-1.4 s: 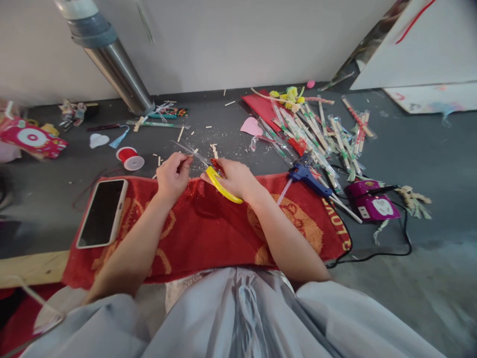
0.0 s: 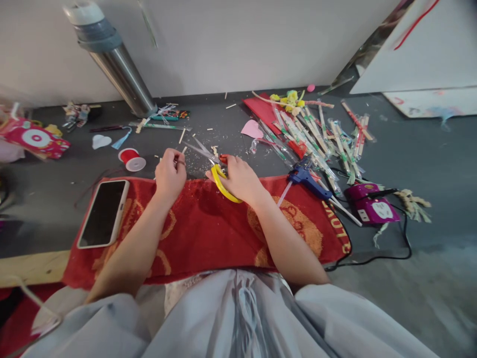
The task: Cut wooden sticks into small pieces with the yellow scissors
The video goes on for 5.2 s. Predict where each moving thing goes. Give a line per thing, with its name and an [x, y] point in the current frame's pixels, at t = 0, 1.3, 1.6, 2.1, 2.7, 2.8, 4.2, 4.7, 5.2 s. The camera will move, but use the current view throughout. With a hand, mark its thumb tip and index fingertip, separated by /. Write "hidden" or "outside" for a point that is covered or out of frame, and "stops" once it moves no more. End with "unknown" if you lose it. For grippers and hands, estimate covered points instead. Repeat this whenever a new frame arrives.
long wooden stick: [171, 167] [169, 172] [169, 166] [178, 168] [178, 168] [178, 168] [172, 157] [170, 153] [181, 149]
left hand: [181, 157]/[182, 159] [193, 168]/[186, 170] [184, 162]/[188, 158] [192, 165]/[195, 170] [194, 164]/[195, 170] [194, 164]/[194, 171] [232, 206]/[213, 159] [236, 198]/[216, 160] [224, 195]/[209, 159]
right hand: [206, 172]/[223, 164] [210, 164]/[221, 167] [206, 173]/[221, 163] [203, 179]/[217, 166] [201, 180]/[214, 167] [201, 179]/[214, 167] [194, 168]/[203, 176] [194, 165]/[202, 176] [203, 163]/[213, 170]

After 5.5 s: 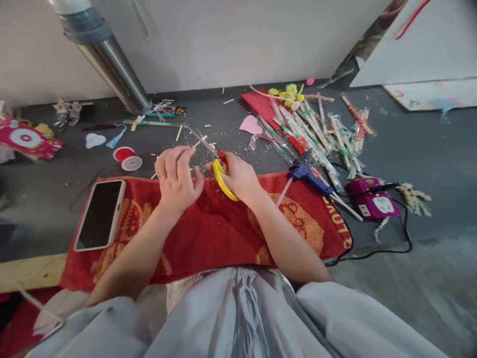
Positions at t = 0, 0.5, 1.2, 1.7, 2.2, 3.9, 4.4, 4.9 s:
yellow-handled scissors: [215, 156] [210, 163] [211, 165] [225, 152] hidden [238, 142] [213, 156] [213, 156]
long wooden stick: [180, 156] [176, 163] [178, 163] [193, 147] hidden [205, 123] [176, 147] [176, 149]
left hand: [199, 170]/[193, 150] [185, 163]/[192, 156] [187, 165]/[195, 156] [193, 164]/[191, 147] [181, 163]/[186, 162] [221, 174]/[218, 159] unknown
right hand: [205, 165]/[219, 162] [200, 174]/[213, 164] [202, 174]/[214, 164] [211, 158]/[223, 167] unknown

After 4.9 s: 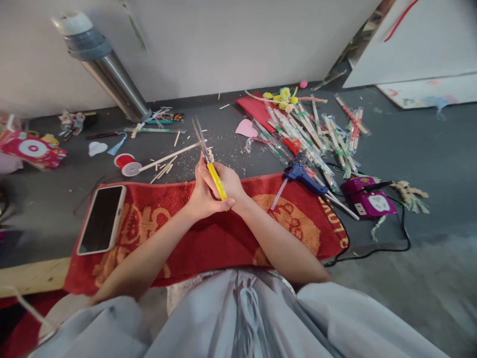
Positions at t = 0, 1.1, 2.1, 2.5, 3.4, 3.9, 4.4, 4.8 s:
yellow-handled scissors: [208, 160] [218, 155] [206, 166] [208, 164] [209, 165] [209, 166] [214, 158] [208, 160]
long wooden stick: [172, 155] [188, 155] [180, 167] [179, 166] [180, 166] [179, 167] [182, 153] [172, 155]
left hand: [233, 205]/[212, 155] [201, 174]/[196, 154] [190, 162]/[193, 167] [190, 164]/[190, 161] [190, 165]/[195, 162] [187, 166]/[194, 161] [210, 186]/[204, 168] [231, 205]/[210, 159]
right hand: [194, 168]/[202, 178] [210, 162]/[223, 161] [196, 177]/[211, 166] [199, 174]/[215, 165] [199, 175]/[216, 167] [200, 175]/[214, 166] [202, 163]/[214, 173] [195, 166]/[202, 181]

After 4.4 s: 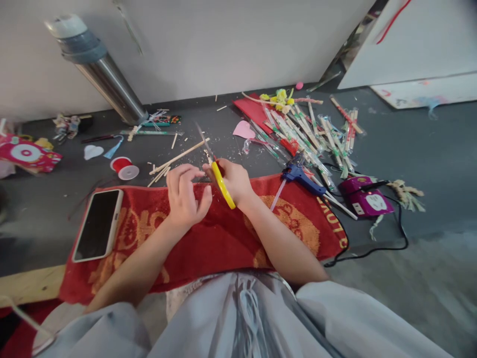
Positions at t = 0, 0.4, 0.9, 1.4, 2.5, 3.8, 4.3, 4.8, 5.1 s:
yellow-handled scissors: [212, 160] [206, 163] [204, 162] [206, 160] [204, 166] [205, 168] [205, 169] [208, 163] [204, 164]
long wooden stick: [180, 156] [169, 158] [166, 157] [168, 152] [170, 169] [175, 169] [174, 169] [171, 156] [167, 157]
left hand: [208, 188]/[202, 170] [230, 207]/[208, 161] [229, 202]/[208, 162] [223, 199]/[204, 161] [183, 164]/[186, 176] [183, 170]/[191, 174] [186, 168]/[191, 164] [229, 209]/[207, 161] [232, 207]/[206, 161]
right hand: [200, 166]/[212, 176] [193, 169]/[200, 184] [190, 169]/[200, 183] [194, 164]/[202, 178] [191, 179]/[208, 165] [192, 183]/[209, 169] [196, 177]/[211, 174] [195, 167]/[200, 185] [190, 171]/[195, 186]

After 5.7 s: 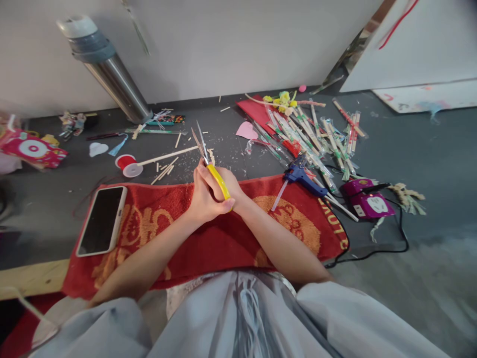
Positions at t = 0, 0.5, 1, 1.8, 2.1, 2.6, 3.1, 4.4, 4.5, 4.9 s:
yellow-handled scissors: [207, 162] [213, 160] [205, 171] [201, 174] [208, 166] [219, 158] [238, 150] [231, 151] stops
long wooden stick: [170, 155] [183, 156] [174, 169] [172, 173] [169, 169] [165, 172] [167, 170] [184, 159] stops
left hand: [233, 203]/[210, 163] [204, 180]/[198, 164] [188, 165]/[188, 165] [188, 166]/[190, 168] [180, 161]/[185, 163] [174, 171]/[179, 161] [179, 167]/[172, 143] [207, 159]/[204, 160] [207, 163]/[204, 164] [205, 160]/[202, 161]
right hand: [195, 166]/[201, 186] [202, 167]/[215, 176] [195, 178]/[212, 183] [193, 179]/[210, 190] [197, 170]/[216, 186] [212, 163]/[229, 180] [231, 151]/[239, 175] [223, 153]/[235, 172] stops

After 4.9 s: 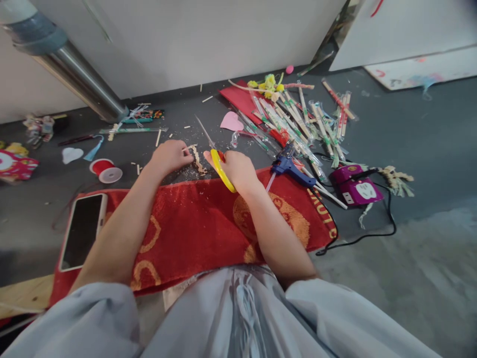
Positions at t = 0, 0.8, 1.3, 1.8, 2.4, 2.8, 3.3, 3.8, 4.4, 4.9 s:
yellow-handled scissors: [213, 148] [211, 149] [193, 167] [189, 171] [189, 172] [188, 169] [192, 161] [191, 163] [196, 158] [190, 168]
long wooden stick: [167, 157] [162, 148] [152, 169] [153, 173] [153, 174] [151, 170] [156, 151] [151, 153] [161, 154] [154, 167]
left hand: [189, 158]/[186, 159] [180, 139]/[182, 137] [169, 158]/[174, 165] [171, 166]/[169, 177] [171, 167]/[168, 182] [165, 166]/[167, 166] [219, 205]/[196, 162] [219, 202]/[193, 162] [190, 183]/[177, 160] [164, 167]/[170, 159]
right hand: [203, 152]/[221, 169] [201, 153]/[220, 169] [180, 180]/[204, 173] [177, 187]/[199, 176] [179, 184]/[197, 173] [177, 177]/[198, 180] [177, 165]/[188, 181] [174, 169]/[184, 182] [183, 167]/[200, 172] [178, 180]/[199, 173]

